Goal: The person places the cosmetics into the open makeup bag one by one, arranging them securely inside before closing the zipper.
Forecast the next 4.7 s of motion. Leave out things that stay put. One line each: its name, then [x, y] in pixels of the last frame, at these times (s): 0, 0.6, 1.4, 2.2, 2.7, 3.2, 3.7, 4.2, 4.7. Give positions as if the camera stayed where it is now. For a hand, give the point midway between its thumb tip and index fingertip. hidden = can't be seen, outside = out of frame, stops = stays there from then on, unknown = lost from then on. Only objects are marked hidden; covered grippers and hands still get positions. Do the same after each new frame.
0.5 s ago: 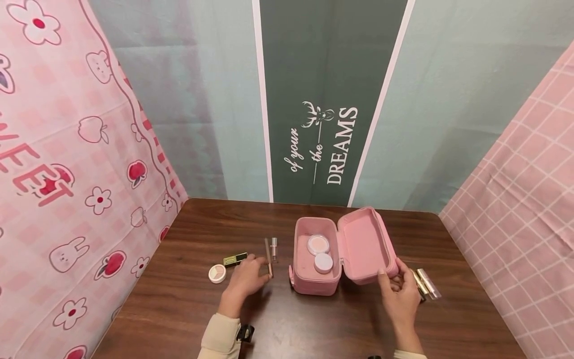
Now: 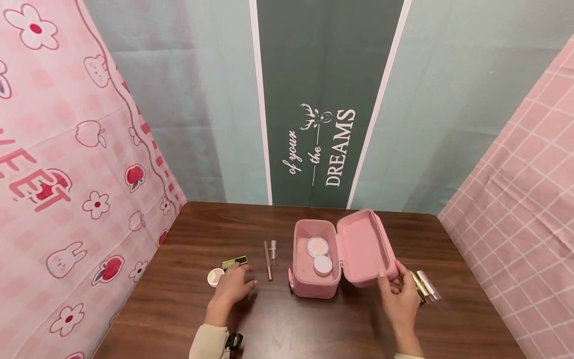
round cream concealer palette: [215, 277] [215, 277] [218, 276] [216, 277] [216, 277] [216, 275] [221, 269] [232, 269] [248, 264]
left hand: [258, 279] [244, 279] [231, 273] [218, 276] [221, 281] [221, 281] [227, 274] [239, 274] [255, 269]

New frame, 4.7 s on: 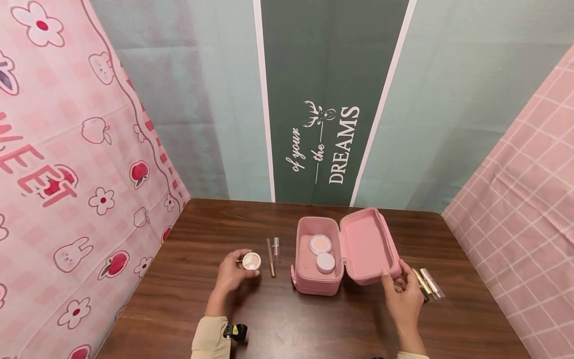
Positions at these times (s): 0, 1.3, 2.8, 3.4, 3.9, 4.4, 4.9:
round cream concealer palette: [251, 261] [275, 250] [304, 242] [316, 246] [324, 254] [329, 264] [330, 271]
left hand: [258, 266] [283, 256] [310, 248] [320, 254] [326, 262] [329, 270] [329, 273]

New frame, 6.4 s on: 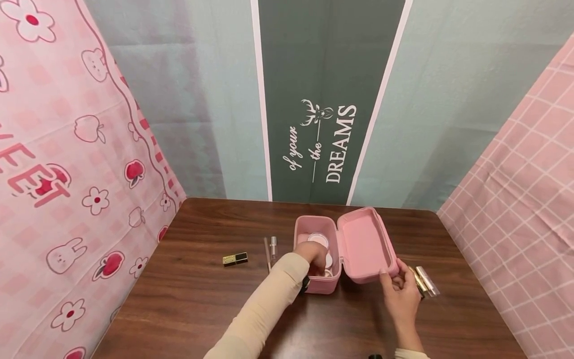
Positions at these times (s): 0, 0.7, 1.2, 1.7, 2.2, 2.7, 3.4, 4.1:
left hand: [326, 275] [326, 263] [328, 259] [321, 255] [313, 257] [303, 260] [290, 265] [283, 260]

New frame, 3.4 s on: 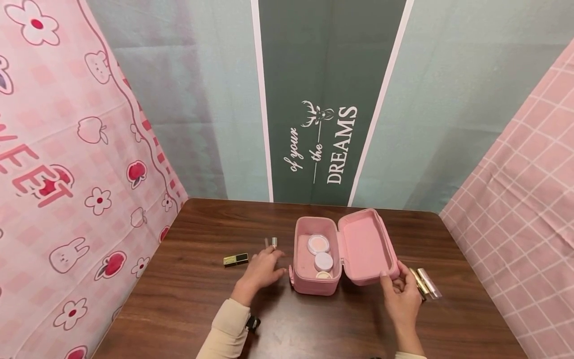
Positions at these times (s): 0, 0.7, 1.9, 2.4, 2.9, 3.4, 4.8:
thin rose-gold makeup pencil: [266, 243] [266, 243] [268, 255] [267, 255] [266, 254] [265, 254] [265, 245]
left hand: [290, 266] [283, 261] [277, 265] [275, 266] [273, 268] [271, 267] [269, 257]

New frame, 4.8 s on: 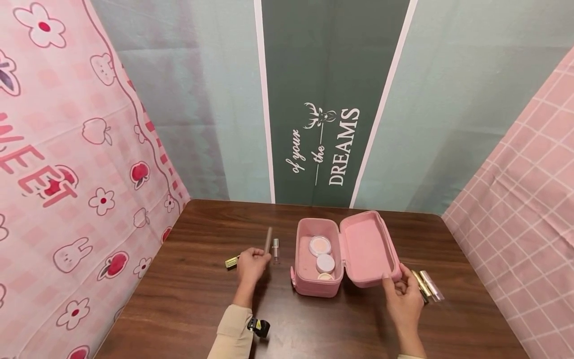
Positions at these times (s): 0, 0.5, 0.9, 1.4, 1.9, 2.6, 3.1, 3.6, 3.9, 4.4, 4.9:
thin rose-gold makeup pencil: [267, 246] [279, 244] [284, 240] [292, 238] [299, 238] [306, 243] [308, 251] [309, 253] [307, 255] [305, 258] [303, 261]
left hand: [271, 258] [282, 255] [288, 249] [296, 248] [304, 248] [313, 247] [315, 247] [316, 247] [317, 250] [318, 246] [319, 252]

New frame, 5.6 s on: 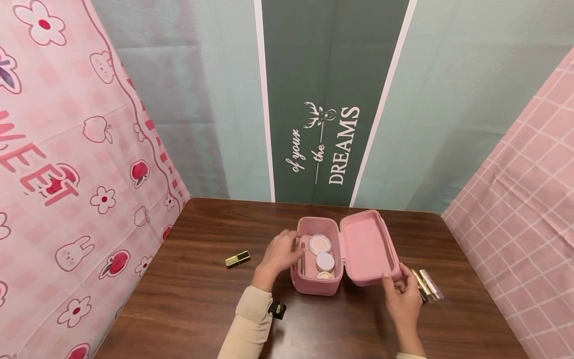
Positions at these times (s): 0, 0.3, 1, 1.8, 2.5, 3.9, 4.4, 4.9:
clear lip gloss tube with silver cap: [276, 245] [276, 245] [276, 245] [276, 248] [276, 247] [263, 239] [265, 241] [282, 236]
left hand: [307, 245] [301, 245] [291, 251] [284, 253] [283, 254] [268, 244] [272, 244] [288, 243]

